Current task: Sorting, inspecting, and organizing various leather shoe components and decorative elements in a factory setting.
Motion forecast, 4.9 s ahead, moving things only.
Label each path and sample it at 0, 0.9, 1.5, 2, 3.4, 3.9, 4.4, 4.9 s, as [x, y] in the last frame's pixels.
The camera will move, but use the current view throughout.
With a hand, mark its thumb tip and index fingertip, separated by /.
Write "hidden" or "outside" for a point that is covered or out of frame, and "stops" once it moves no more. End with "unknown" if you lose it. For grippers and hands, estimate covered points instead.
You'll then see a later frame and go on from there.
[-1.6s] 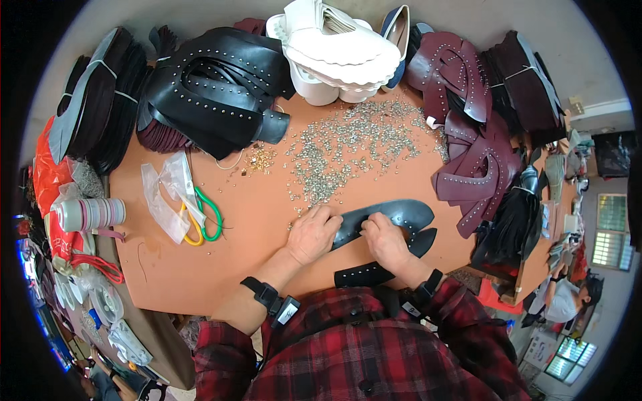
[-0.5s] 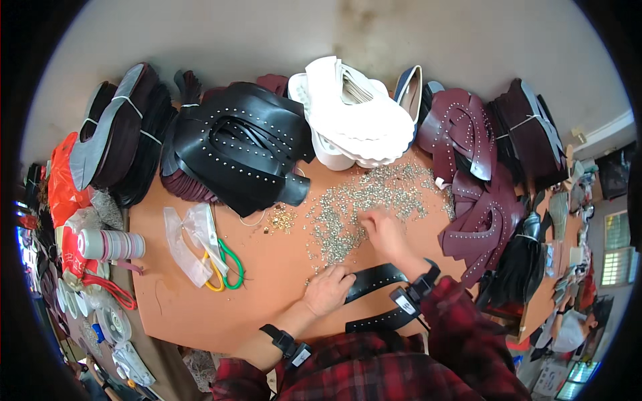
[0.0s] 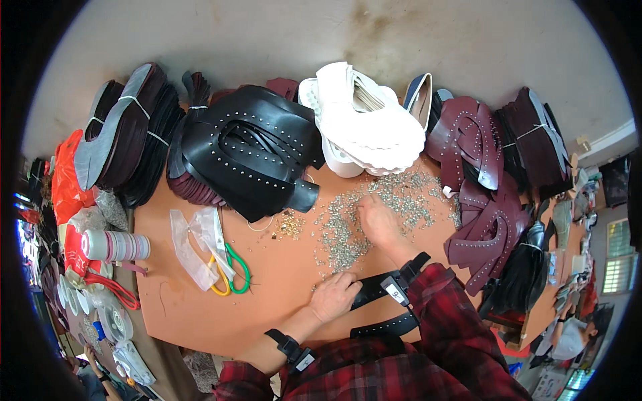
black studded leather shoe upper: [371, 289] [415, 279] stops
right hand: [363, 208]/[365, 205] [379, 293]/[381, 288] [376, 295]/[378, 291] [373, 296]/[376, 290] [367, 292]/[373, 289] [368, 293]/[374, 289] [372, 292]/[375, 285] [375, 296]/[377, 289]

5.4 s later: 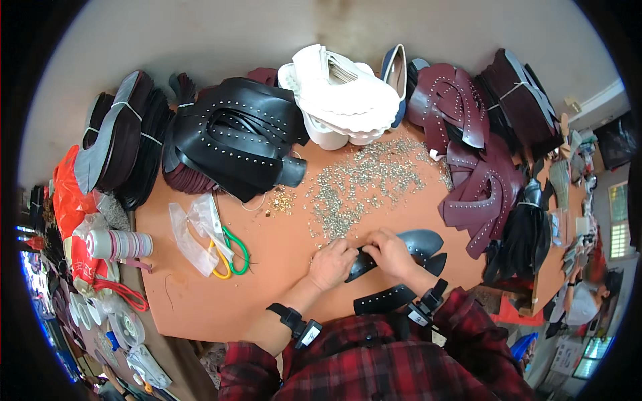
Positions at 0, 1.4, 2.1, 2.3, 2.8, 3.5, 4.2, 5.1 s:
left hand: [353, 259]/[354, 254] [353, 257]/[354, 253] [354, 257]/[353, 254] [354, 257]/[354, 253] [353, 258]/[354, 252] [351, 259]/[353, 253] [350, 264]/[352, 257] [366, 265]/[358, 256]
right hand: [367, 247]/[370, 244] [376, 261]/[379, 260] [370, 265]/[372, 264] [369, 265]/[371, 263] [367, 266]/[370, 261] [367, 265]/[370, 257] [361, 235]/[362, 231] [411, 255]/[413, 255]

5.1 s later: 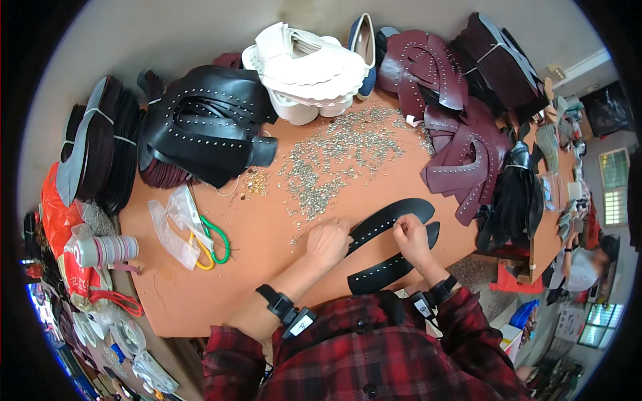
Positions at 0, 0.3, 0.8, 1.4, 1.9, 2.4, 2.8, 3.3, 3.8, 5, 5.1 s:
black studded leather shoe upper: [395, 213] [407, 207] [405, 207] [403, 206] [404, 207] [405, 207] [407, 208] [413, 204] [413, 204] [401, 208] [401, 209]
left hand: [350, 240]/[341, 232] [351, 220]/[346, 205] [348, 225]/[350, 208] [349, 225]/[351, 210] [346, 224]/[350, 207] [346, 228]/[350, 212] [318, 210]/[316, 197] [292, 223]/[293, 217] [292, 225]/[295, 219] [339, 240]/[342, 231] [339, 240]/[342, 231]
right hand: [396, 226]/[399, 226] [396, 225]/[399, 224] [364, 233]/[366, 228] [360, 234]/[364, 230] [357, 231]/[362, 226] [357, 232]/[364, 227] [358, 233]/[362, 225] [340, 180]/[342, 173] [340, 166]/[341, 163] [354, 235]/[355, 230] [354, 235]/[354, 230]

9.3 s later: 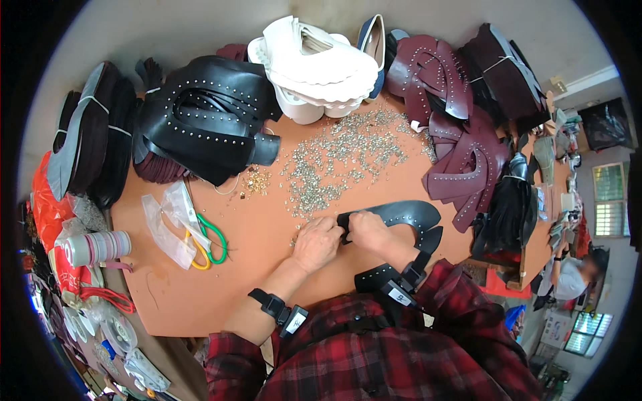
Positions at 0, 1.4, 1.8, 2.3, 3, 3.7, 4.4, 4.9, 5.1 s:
black studded leather shoe upper: [405, 215] [314, 189] [205, 135] [209, 119] stops
left hand: [336, 237]/[340, 232] [262, 147]/[265, 140] [170, 154]/[172, 158] [177, 144]/[182, 151] [236, 271]/[228, 260] [205, 280]/[193, 264] [156, 265]/[147, 254] [155, 214]/[148, 204] [140, 179]/[134, 169]
right hand: [351, 235]/[355, 228] [413, 220]/[414, 215] [406, 232]/[407, 230] [404, 249]/[405, 247] [402, 221]/[402, 219] [458, 240]/[456, 240] [465, 296]/[461, 297] [455, 329]/[451, 329] [478, 327]/[477, 329]

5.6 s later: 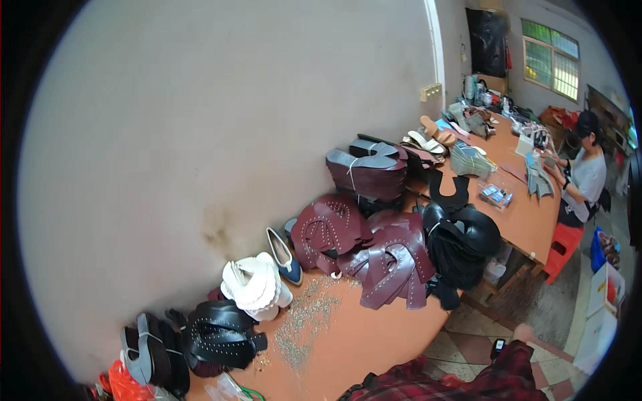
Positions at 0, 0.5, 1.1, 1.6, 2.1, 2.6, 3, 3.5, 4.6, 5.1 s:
bunch of burgundy studded shoe uppers: [330, 229] [330, 229] [323, 232] [329, 229] [335, 230] [341, 240] [380, 305] [382, 288] [394, 255] [374, 280]
burgundy studded leather shoe upper: hidden hidden hidden hidden hidden hidden [333, 228] [333, 228] [333, 228] [359, 218]
left hand: [187, 394]/[183, 392] [225, 377]/[223, 375] [342, 255]/[331, 257] [332, 237]/[319, 231] [358, 246]/[347, 236] [347, 272]/[326, 252] [356, 305]/[357, 294] [371, 289]/[366, 282] [317, 236]/[302, 228] [357, 255]/[362, 241]
right hand: [520, 325]/[521, 327] [429, 267]/[428, 262] [359, 237]/[360, 238] [345, 232]/[348, 230] [358, 237]/[350, 237] [366, 259]/[361, 263] [391, 297]/[388, 303] [407, 282]/[415, 262] [399, 258]/[393, 254] [386, 253]/[368, 246]

